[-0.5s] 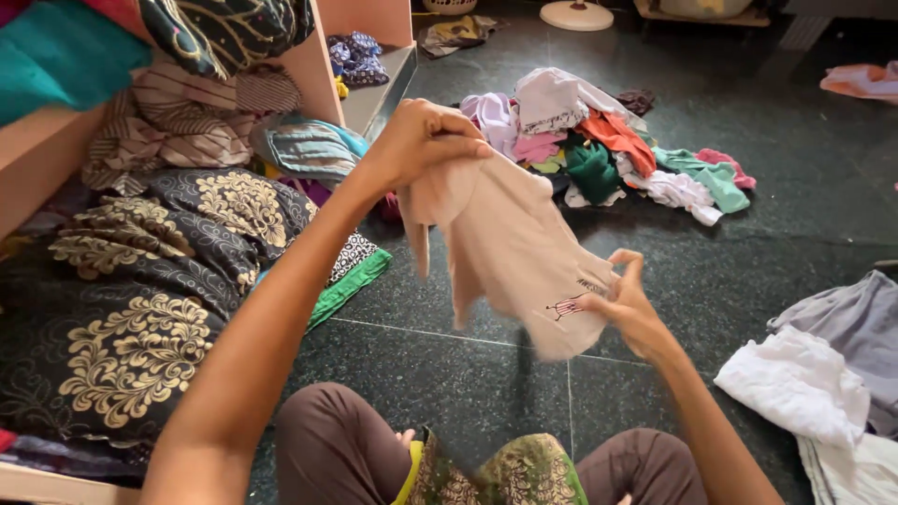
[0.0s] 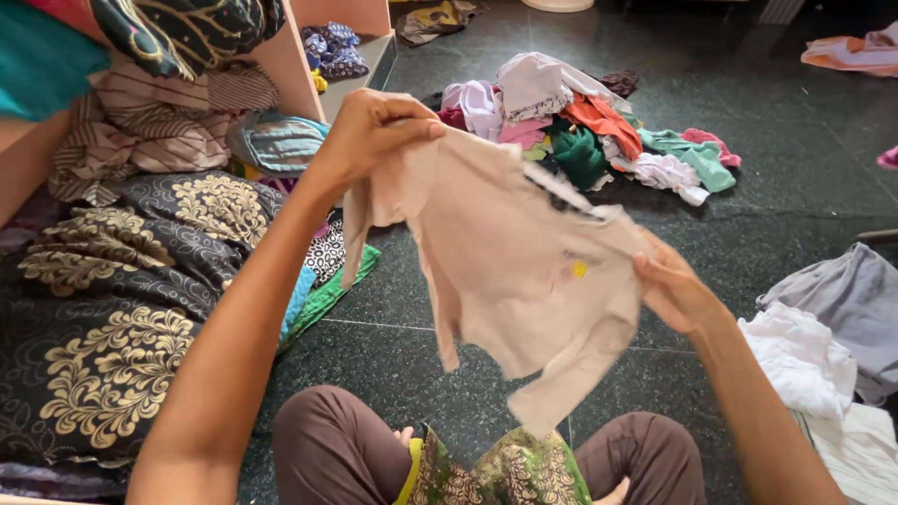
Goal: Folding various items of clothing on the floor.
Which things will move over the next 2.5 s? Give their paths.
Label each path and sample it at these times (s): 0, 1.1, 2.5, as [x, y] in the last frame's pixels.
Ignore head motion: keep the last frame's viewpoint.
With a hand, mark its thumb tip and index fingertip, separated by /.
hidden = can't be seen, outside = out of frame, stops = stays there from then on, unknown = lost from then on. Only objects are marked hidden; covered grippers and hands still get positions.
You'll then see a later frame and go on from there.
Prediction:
beige long-sleeved child's shirt: [505, 260] [433, 230] [533, 257]
left hand: [438, 130]/[438, 128] [460, 127]/[460, 122] [410, 177]/[410, 169]
right hand: [628, 262]/[609, 233] [505, 254]/[510, 237] [649, 238]/[648, 232]

